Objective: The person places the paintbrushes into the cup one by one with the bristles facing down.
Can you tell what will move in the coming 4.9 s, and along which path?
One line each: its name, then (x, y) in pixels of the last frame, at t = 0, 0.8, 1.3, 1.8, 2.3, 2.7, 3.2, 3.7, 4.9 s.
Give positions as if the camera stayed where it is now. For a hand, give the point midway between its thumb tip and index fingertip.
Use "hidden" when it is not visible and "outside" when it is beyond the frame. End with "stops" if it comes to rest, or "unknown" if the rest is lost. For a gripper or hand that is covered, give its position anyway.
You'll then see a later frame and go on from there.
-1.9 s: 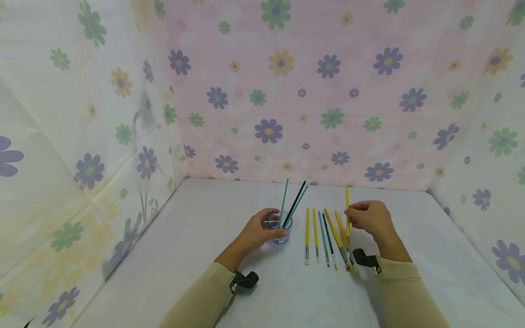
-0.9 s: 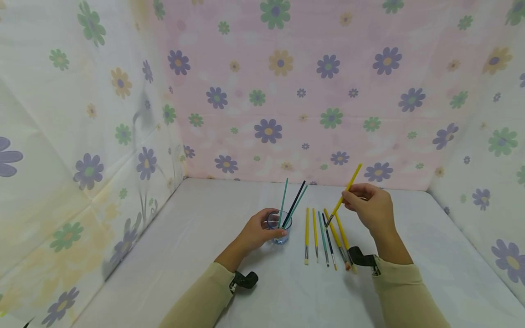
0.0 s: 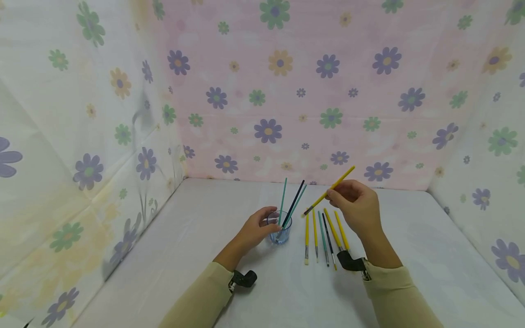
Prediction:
yellow paintbrush: (327, 192) (307, 203) (298, 212) (294, 216) (296, 213) stops
right hand: (324, 189) (304, 199) (295, 207) (290, 213) (294, 211) (301, 205) (312, 202) (323, 201) (338, 222)

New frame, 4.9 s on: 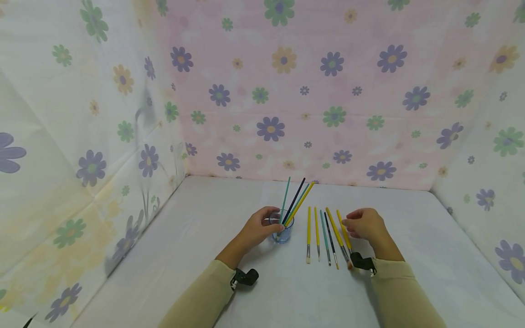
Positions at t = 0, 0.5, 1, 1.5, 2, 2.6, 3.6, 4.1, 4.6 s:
yellow paintbrush with pale flat bristles: (347, 239) (347, 239) (347, 239) (345, 239) (344, 235) (344, 226) (345, 212) (345, 202) (342, 194)
right hand: (340, 221) (340, 229) (340, 234) (339, 234) (339, 228) (338, 217) (342, 202) (342, 195) (339, 190)

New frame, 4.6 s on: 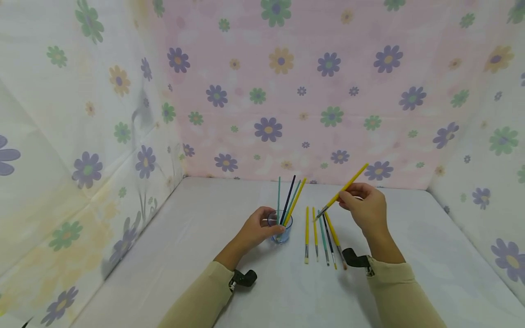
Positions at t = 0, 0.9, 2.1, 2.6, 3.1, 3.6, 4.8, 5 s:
yellow paintbrush with pale flat bristles: (340, 194) (325, 190) (305, 205) (298, 211) (299, 211) (289, 203) stops
right hand: (337, 190) (320, 190) (301, 202) (294, 207) (294, 209) (296, 207) (309, 197) (313, 195)

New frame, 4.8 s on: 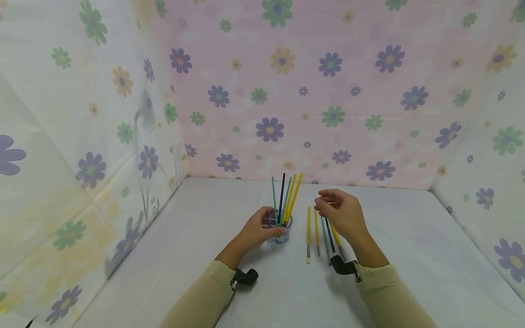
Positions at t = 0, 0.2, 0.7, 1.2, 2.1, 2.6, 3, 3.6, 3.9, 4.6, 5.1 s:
yellow paintbrush with brown bristles: (337, 239) (337, 239) (337, 239) (337, 239) (337, 239) (337, 239) (337, 239) (336, 237) (335, 232) (338, 218) (337, 212)
left hand: (277, 220) (276, 219) (276, 219) (275, 220) (276, 220) (276, 220) (275, 220) (276, 220) (276, 219) (266, 213) (265, 216)
right hand: (311, 197) (314, 195) (324, 194) (329, 201) (332, 231) (331, 235) (331, 235) (331, 231) (331, 228) (332, 213) (333, 203)

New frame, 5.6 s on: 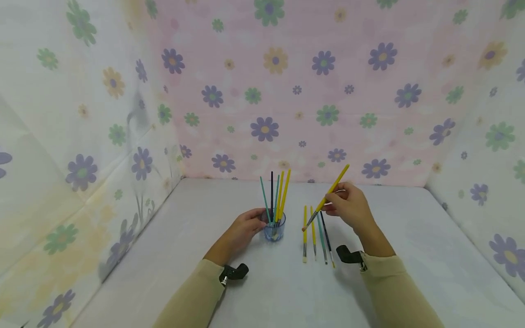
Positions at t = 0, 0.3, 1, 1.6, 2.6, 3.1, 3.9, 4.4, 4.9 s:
yellow paintbrush with brown bristles: (326, 198) (316, 190) (309, 188) (294, 201) (292, 207) (290, 203) stops
right hand: (321, 192) (311, 187) (304, 186) (289, 197) (286, 203) (297, 200) (314, 201) (322, 209) (321, 226)

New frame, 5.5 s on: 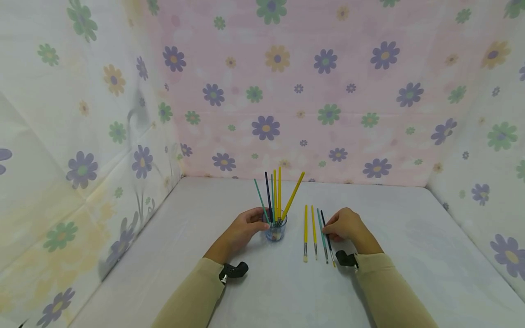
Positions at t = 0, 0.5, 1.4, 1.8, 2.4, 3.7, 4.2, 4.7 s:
thin black paintbrush: (328, 238) (330, 238) (332, 237) (332, 234) (331, 227) (329, 206) (326, 198) (321, 193)
right hand: (320, 230) (323, 233) (325, 229) (325, 225) (324, 214) (325, 196) (322, 191) (316, 190)

